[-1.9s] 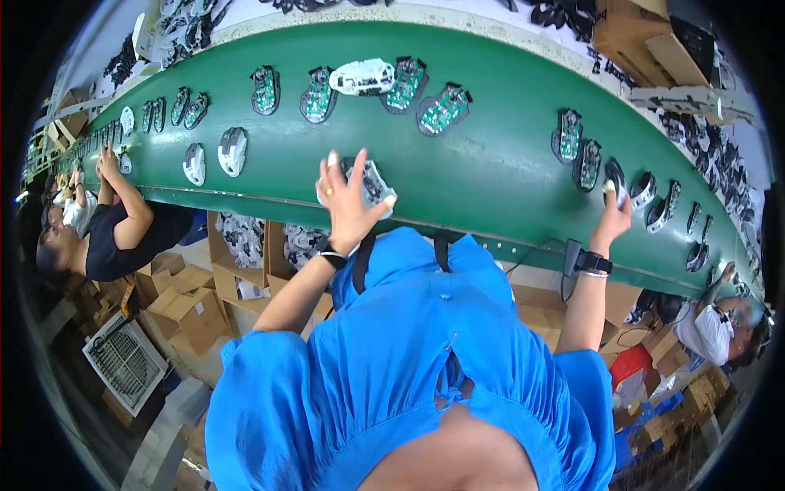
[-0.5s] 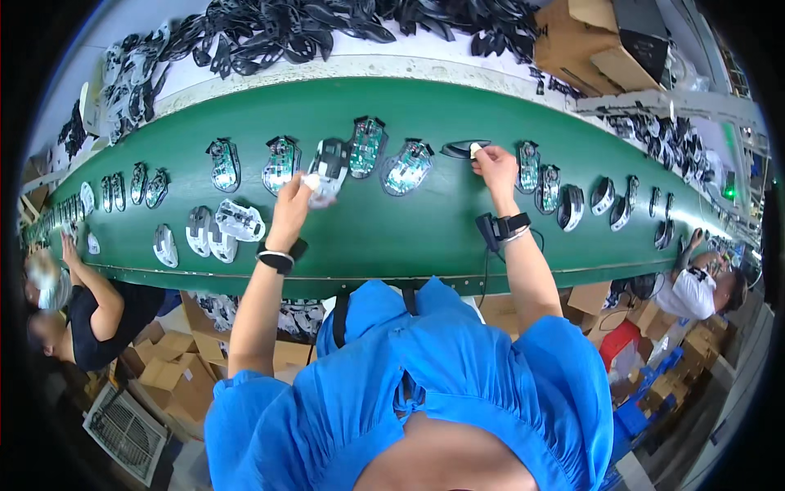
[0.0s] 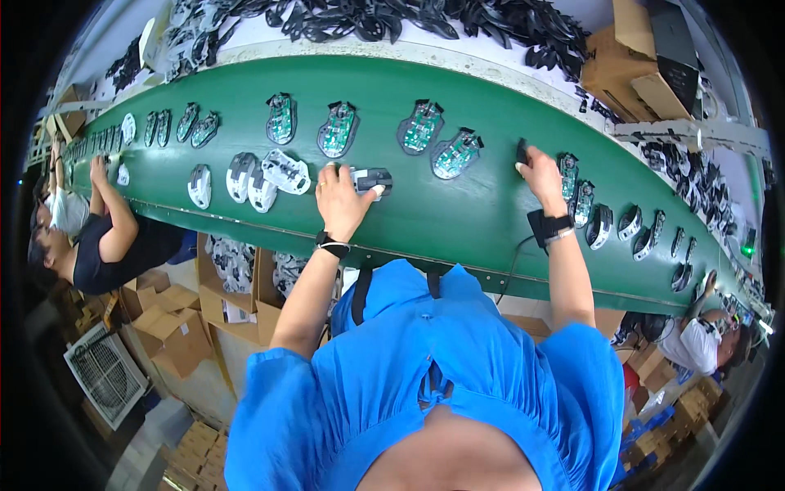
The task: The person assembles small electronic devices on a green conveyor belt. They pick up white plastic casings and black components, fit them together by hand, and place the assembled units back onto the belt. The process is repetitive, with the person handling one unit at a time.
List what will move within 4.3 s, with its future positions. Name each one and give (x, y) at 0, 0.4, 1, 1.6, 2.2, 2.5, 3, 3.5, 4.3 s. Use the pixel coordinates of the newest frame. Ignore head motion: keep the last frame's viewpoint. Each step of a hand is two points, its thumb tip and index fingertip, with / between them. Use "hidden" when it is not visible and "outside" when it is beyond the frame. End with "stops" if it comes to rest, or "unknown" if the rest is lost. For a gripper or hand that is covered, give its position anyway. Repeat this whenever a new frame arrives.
white and grey mouse casing: (367, 183) (368, 173) (394, 160) (413, 146) (421, 234) (401, 239) (362, 156) (329, 166) (341, 184)
black plastic side panel: (522, 153) (482, 171) (424, 164) (438, 143) (444, 238) (422, 248) hidden hidden hidden
black plastic side panel: hidden hidden hidden hidden hidden hidden hidden (412, 152) (372, 193)
left hand: (374, 191)/(343, 158) (370, 188)/(359, 158) (386, 138)/(389, 135) (430, 193)/(413, 142) (413, 283)/(418, 212) (410, 284)/(412, 202) (358, 151)/(382, 142) (325, 170)/(349, 157) (317, 167)/(352, 158)
right hand: (519, 167)/(530, 163) (478, 179)/(482, 181) (422, 177)/(432, 183) (429, 158)/(434, 156) (433, 267)/(418, 192) (409, 273)/(393, 198) (416, 35)/(425, 16) (423, 147)/(420, 144) (377, 192)/(381, 174)

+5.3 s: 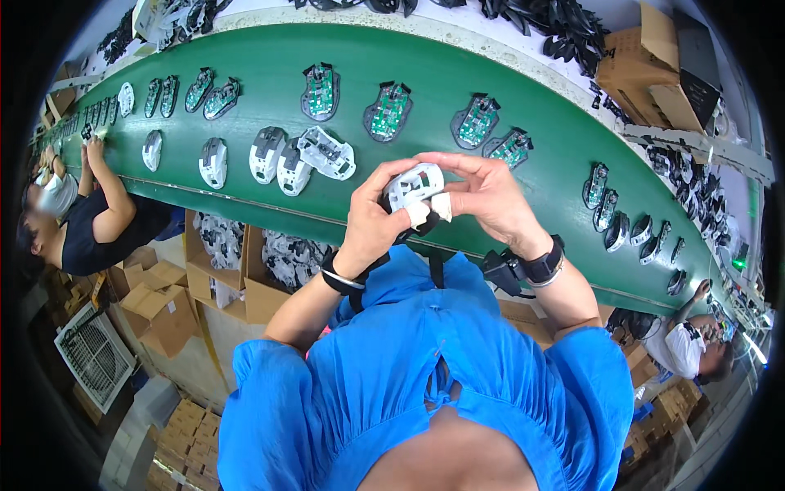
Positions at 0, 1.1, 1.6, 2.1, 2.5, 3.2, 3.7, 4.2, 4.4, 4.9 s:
white and grey mouse casing: (326, 152) (326, 152) (326, 152) (325, 135) (356, 173) (357, 172) (363, 182) (386, 179) (389, 144) (384, 153)
white and grey mouse casing: (413, 190) (415, 226) (442, 223) (572, 240) stops
black plastic side panel: (423, 221) (415, 238) (436, 231) hidden hidden hidden hidden hidden hidden hidden
black plastic side panel: hidden hidden hidden hidden hidden (434, 195) (444, 185) (407, 190) (414, 167) (425, 160)
left hand: (424, 205)/(417, 161) (417, 264)/(412, 203) (421, 249)/(427, 201) (333, 166)/(336, 130) (351, 163)/(355, 156) (357, 214)/(375, 187) (371, 199)/(353, 168) (368, 191)/(403, 151) (363, 169)/(344, 111) (374, 119)/(380, 118)
right hand: (438, 195)/(424, 158) (441, 213)/(429, 193) (451, 238)/(455, 206) (549, 139)/(568, 128) (542, 50)/(548, 48) (454, 186)/(456, 171) (448, 185)/(451, 176) (414, 185)/(417, 186) (413, 179)/(423, 179) (433, 166)/(436, 159)

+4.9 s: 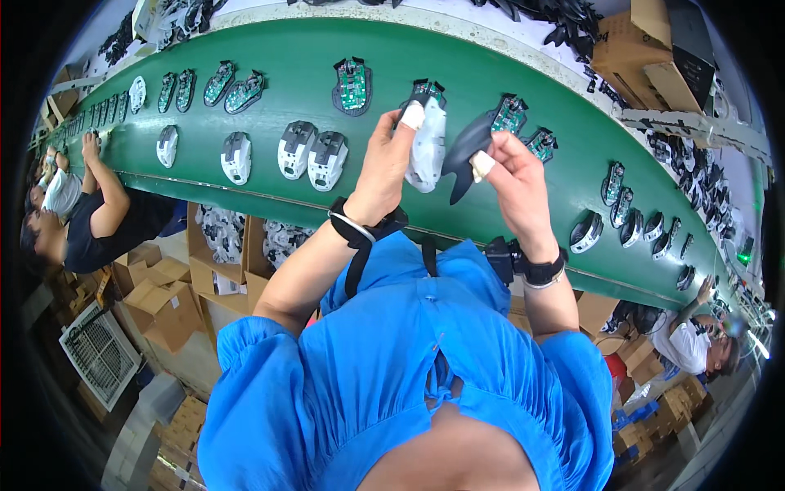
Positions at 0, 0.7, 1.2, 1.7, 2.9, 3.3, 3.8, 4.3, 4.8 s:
white and grey mouse casing: (424, 145) (436, 135) (425, 133) (439, 126) (416, 179) (413, 219) (415, 208) (401, 180) (410, 134)
black plastic side panel: (467, 152) (460, 129) (455, 139) (473, 134) (449, 206) (453, 253) (455, 243) (423, 218) (438, 171)
left hand: (417, 112)/(416, 113) (450, 146)/(426, 113) (445, 189)/(419, 115) (447, 174)/(435, 117) (430, 242)/(411, 151) (428, 273)/(409, 175) (431, 248)/(399, 165) (413, 244)/(414, 155) (395, 190)/(406, 100)
right hand: (475, 158)/(477, 152) (458, 149)/(458, 131) (443, 165)/(453, 151) (467, 146)/(457, 136) (448, 218)/(446, 130) (451, 272)/(449, 158) (452, 246)/(460, 176) (442, 219)/(409, 134) (432, 182)/(443, 93)

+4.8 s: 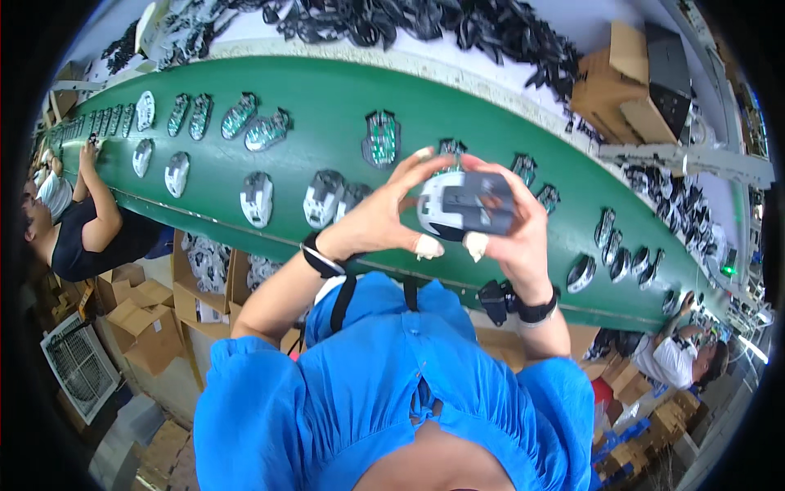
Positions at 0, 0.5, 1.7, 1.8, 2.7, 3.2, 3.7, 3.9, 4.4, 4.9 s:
white and grey mouse casing: (465, 205) (371, 197) (368, 197) (368, 195) (387, 207) (398, 234) (411, 236) (413, 258) (534, 258) (534, 258)
white and grey mouse casing: (353, 203) (353, 203) (353, 203) (353, 203) (353, 203) (353, 203) (353, 203) (353, 203) (345, 199) (308, 187)
black plastic side panel: hidden hidden (424, 218) (423, 211) (396, 217) (397, 262) (401, 247) (399, 269) hidden hidden
left hand: (438, 244)/(441, 163) (361, 172)/(393, 173) (378, 201)/(369, 170) (374, 196)/(368, 168) (397, 216)/(390, 184) (402, 258)/(407, 209) (395, 272)/(394, 227) (393, 283)/(400, 240) (354, 221)/(336, 179) (316, 219)/(310, 174)
right hand: (472, 240)/(480, 165) (425, 48)/(435, 31) (436, 219)/(442, 209) (431, 213)/(437, 201) (398, 231)/(412, 204) (417, 246)/(411, 202) (416, 257)/(409, 216) (414, 275)/(415, 240) (519, 195)/(545, 188) (463, 36)/(465, 29)

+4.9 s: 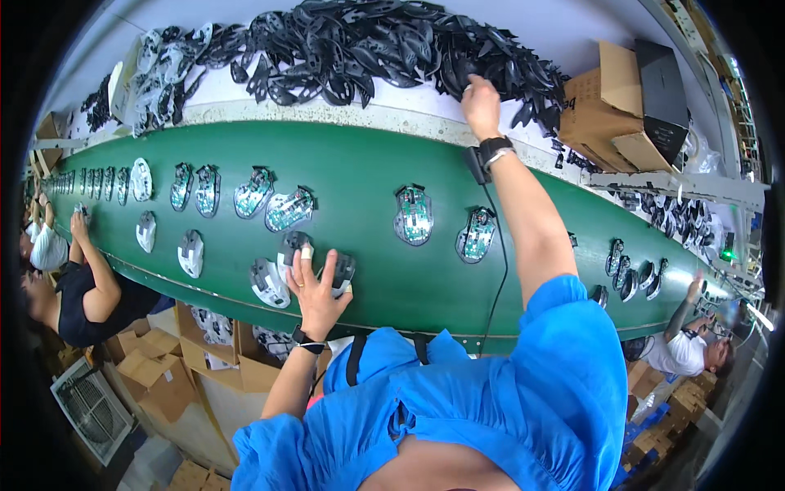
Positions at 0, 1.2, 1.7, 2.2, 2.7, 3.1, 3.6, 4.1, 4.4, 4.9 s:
white and grey mouse casing: (339, 273) (383, 290) (400, 297) (415, 377) (367, 302) (334, 263) (315, 219) (336, 261) (333, 293) (351, 326)
black plastic side panel: hidden (403, 284) (422, 275) (436, 366) hidden hidden hidden hidden hidden hidden
black plastic side panel: hidden hidden hidden hidden hidden (350, 82) (376, 117) (358, 258) (352, 289) (356, 349)
left hand: (344, 293)/(334, 253) (372, 259)/(377, 251) (408, 310)/(397, 266) (403, 396)/(410, 340) (318, 263)/(379, 242) (330, 257)/(360, 245) (303, 212)/(330, 199) (306, 238)/(351, 211) (360, 293)/(343, 239) (370, 345)/(361, 283)
right hand: (470, 87)/(471, 78) (409, 289)/(411, 279) (419, 292)/(417, 280) (423, 387)/(418, 331) (381, 339)/(368, 299) (353, 67)/(361, 59) (381, 123)/(382, 112) (378, 270)/(376, 235) (366, 318)/(362, 279) (378, 336)/(368, 279)

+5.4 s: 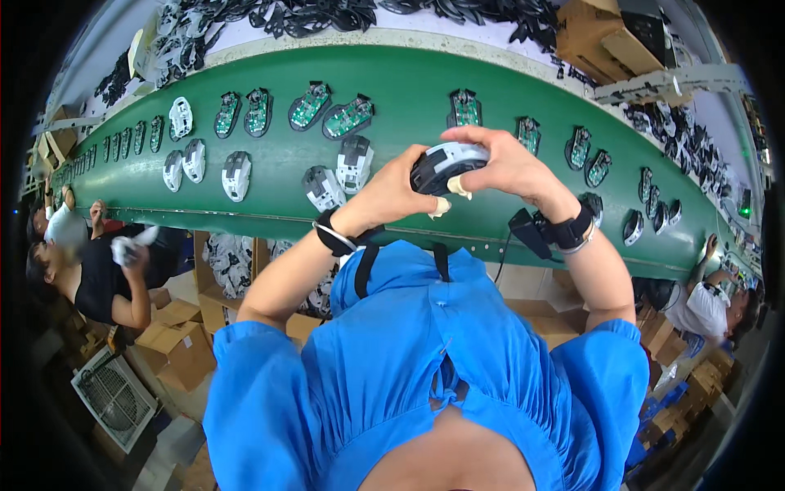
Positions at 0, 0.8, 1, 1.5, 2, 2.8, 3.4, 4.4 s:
white and grey mouse casing: (448, 164) (473, 210) (469, 207) hidden hidden (535, 227) stops
white and grey mouse casing: (353, 163) (353, 163) (353, 163) (353, 163) (303, 144) (368, 160) (388, 168) (373, 155)
black plastic side panel: (442, 179) (462, 219) (461, 214) hidden hidden hidden hidden hidden
black plastic side panel: hidden hidden hidden hidden hidden (432, 178) (406, 185) (391, 156)
left hand: (440, 208)/(436, 161) (446, 241)/(448, 208) (439, 233)/(447, 182) (344, 179)/(312, 158) (314, 164)/(283, 143) (384, 159)/(358, 151) (390, 148)/(386, 150) (371, 125)/(371, 136)
right hand: (462, 180)/(446, 142) (481, 229)/(473, 196) (472, 221)/(480, 192) (488, 101)/(501, 84) (455, 1)/(458, 1) (440, 169)/(454, 166) (419, 173)/(426, 150) (400, 148)/(409, 121)

